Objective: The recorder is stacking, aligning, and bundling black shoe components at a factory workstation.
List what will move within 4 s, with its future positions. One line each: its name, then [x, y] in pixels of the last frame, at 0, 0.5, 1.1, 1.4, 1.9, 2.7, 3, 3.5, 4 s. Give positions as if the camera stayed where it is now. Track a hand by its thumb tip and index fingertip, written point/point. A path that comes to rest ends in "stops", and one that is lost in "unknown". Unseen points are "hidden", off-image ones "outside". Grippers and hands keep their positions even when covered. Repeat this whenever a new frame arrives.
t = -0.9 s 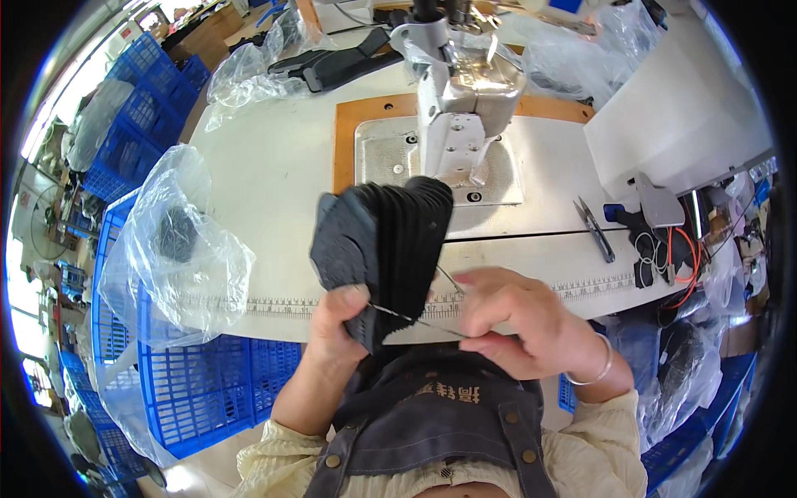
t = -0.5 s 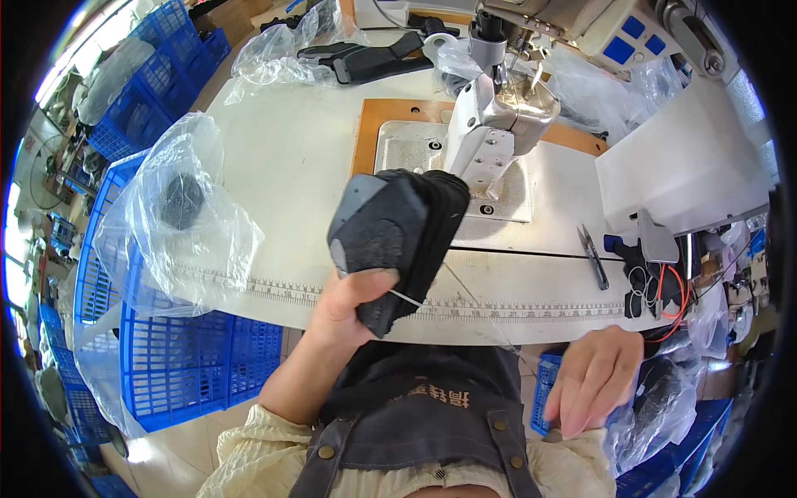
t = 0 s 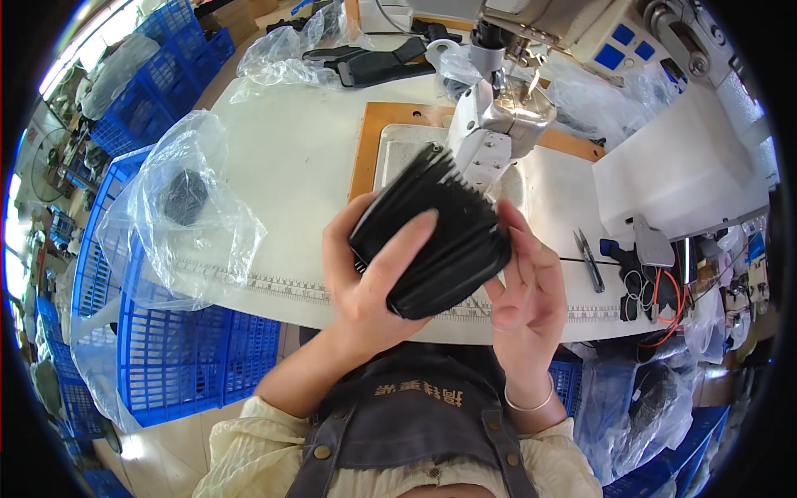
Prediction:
stack of black shoe components: [431, 237] [426, 296] [440, 343] [432, 303] [431, 294] [429, 303] [420, 315] [422, 299] [422, 298]
thin white elastic band: [471, 298] [474, 294] [449, 344] [450, 299] [449, 293] [450, 313] [454, 338] [453, 317] [450, 323]
left hand: [439, 275]/[427, 212] [407, 332]/[447, 285] [412, 377]/[462, 305] [403, 339]/[451, 254] [417, 334]/[448, 246] [438, 358]/[423, 254] [431, 374]/[431, 262] [430, 337]/[426, 262] [446, 368]/[411, 252]
right hand: [489, 318]/[515, 217] [445, 320]/[465, 224] [451, 339]/[439, 294] [462, 291]/[479, 272] [451, 314]/[458, 311] [426, 351]/[431, 250] [438, 376]/[427, 275] [438, 353]/[424, 245] [445, 351]/[423, 245]

